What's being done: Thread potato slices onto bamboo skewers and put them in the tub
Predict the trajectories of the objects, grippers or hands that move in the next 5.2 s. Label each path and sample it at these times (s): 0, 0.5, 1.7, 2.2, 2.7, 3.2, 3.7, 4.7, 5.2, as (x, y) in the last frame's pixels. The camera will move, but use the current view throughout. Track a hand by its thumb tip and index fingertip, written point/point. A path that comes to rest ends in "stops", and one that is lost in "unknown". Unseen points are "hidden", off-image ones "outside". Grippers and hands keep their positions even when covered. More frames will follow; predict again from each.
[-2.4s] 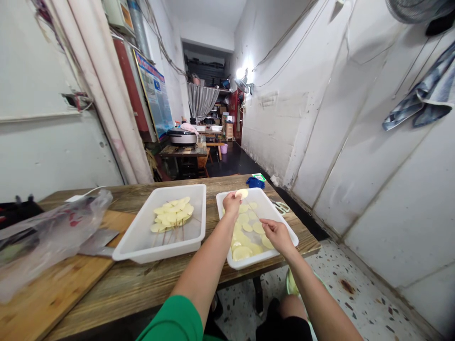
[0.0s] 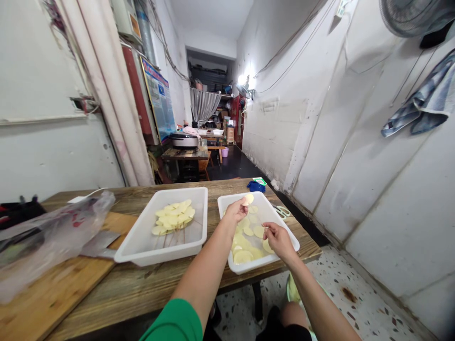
bamboo skewer: (258, 216) (258, 217) (256, 216) (268, 214) (270, 212) (271, 211) (261, 217) stops
potato slice: (248, 199) (248, 202) (248, 205) (266, 214) (269, 213) (272, 213) (265, 221) stops
potato slice: hidden hidden hidden hidden hidden (254, 211) (246, 200) (245, 196) (251, 199)
left hand: (246, 198)/(245, 200) (245, 203)/(244, 202) (251, 202)/(251, 198) (269, 210)/(270, 209) (261, 241)/(268, 233) (260, 219)/(257, 214) (247, 198)/(246, 198) (242, 196)/(242, 196) (247, 198)/(248, 197)
right hand: (267, 229)/(261, 226) (267, 229)/(262, 227) (262, 226)/(259, 229) (268, 224)/(269, 232) unknown

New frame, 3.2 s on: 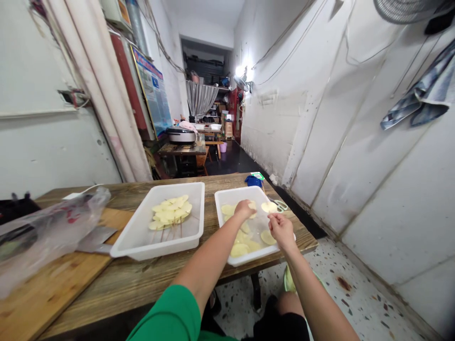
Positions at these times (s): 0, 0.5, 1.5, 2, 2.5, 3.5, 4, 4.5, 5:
bamboo skewer: (268, 205) (258, 211) (253, 210) (255, 209) (254, 208) (257, 209) (260, 208) (256, 209) (277, 200)
potato slice: (269, 207) (261, 214) (258, 216) (259, 216) (258, 214) (260, 214) (262, 212) (258, 212) (277, 204)
potato slice: (252, 206) (243, 194) (242, 190) (248, 193) (244, 193) (245, 195) (253, 197) (250, 196) (276, 192)
left hand: (257, 213)/(255, 208) (244, 193)/(243, 192) (240, 190)/(239, 190) (245, 192)/(245, 191) (242, 192)/(240, 192) (243, 194)/(243, 193) (249, 197)/(250, 197) (246, 187)/(252, 188) (251, 190)/(257, 194)
right hand: (269, 214)/(265, 219) (264, 221)/(264, 225) (262, 224)/(261, 229) (263, 222)/(262, 229) (262, 222)/(261, 229) (264, 223)/(263, 229) (265, 220)/(264, 226) (261, 221)/(261, 226) (275, 212)/(273, 215)

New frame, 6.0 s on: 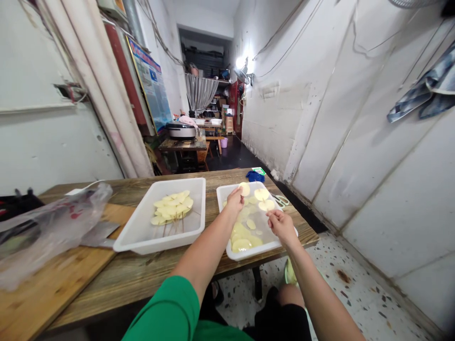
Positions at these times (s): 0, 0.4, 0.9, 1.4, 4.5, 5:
bamboo skewer: (264, 202) (258, 208) (257, 208) (258, 207) (257, 205) (262, 201)
potato slice: (267, 205) (260, 211) (259, 211) (261, 211) (260, 210) (264, 205)
potato slice: (262, 194) (253, 201) (252, 202) (254, 202) (253, 199) (259, 195)
potato slice: (245, 189) (243, 187) (242, 186) (245, 186) (244, 192) (254, 186)

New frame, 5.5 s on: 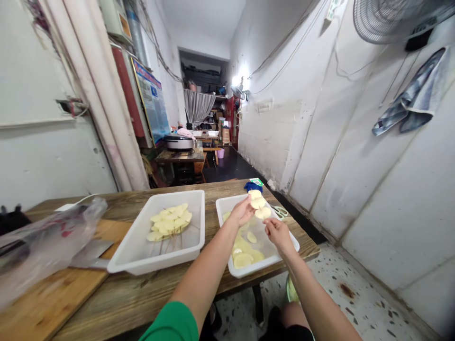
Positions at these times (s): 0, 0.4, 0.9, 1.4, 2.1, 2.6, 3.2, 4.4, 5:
bamboo skewer: (261, 208) (254, 203) (253, 203) (254, 204) (250, 211) (250, 211) (247, 214) (255, 200) (178, 218)
potato slice: (263, 212) (256, 207) (254, 207) (258, 209) (252, 215) (253, 215) (250, 218) (258, 205) (177, 219)
potato slice: (258, 203) (251, 198) (249, 197) (251, 195) (246, 204) (247, 205) (243, 208) (254, 196) (167, 215)
potato slice: (255, 194) (249, 189) (247, 188) (250, 189) (241, 195) (243, 198) (239, 199) (251, 187) (159, 212)
left hand: (252, 196)/(256, 197) (257, 203)/(259, 201) (255, 202)/(260, 200) (255, 198)/(263, 204) (247, 200)/(250, 197) (240, 193)/(249, 199) (240, 197)/(243, 195) unknown
right hand: (263, 220)/(262, 226) (258, 219)/(257, 226) (259, 219)/(256, 228) (260, 220)/(254, 224) (257, 224)/(250, 227) (258, 224)/(251, 227) (255, 228)/(249, 230) (258, 214)/(254, 218) (186, 216)/(186, 222)

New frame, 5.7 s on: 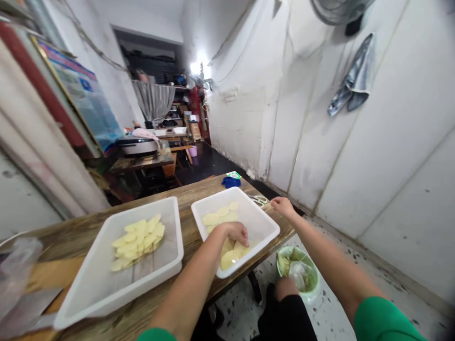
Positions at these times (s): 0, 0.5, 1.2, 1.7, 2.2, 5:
bamboo skewer: hidden hidden hidden (259, 180) (242, 185) hidden
potato slice: hidden (245, 241) (248, 228) (242, 210) (245, 214) hidden
left hand: (244, 246)/(245, 240) (249, 239)/(248, 238) (254, 228)/(248, 226) (245, 212)/(241, 210) (250, 209)/(249, 209) (240, 233)/(233, 233)
right hand: (271, 203)/(270, 205) (263, 216)/(264, 220) (261, 216)/(263, 217) (266, 199)/(268, 199) (251, 212)/(251, 211) (303, 266)/(305, 265)

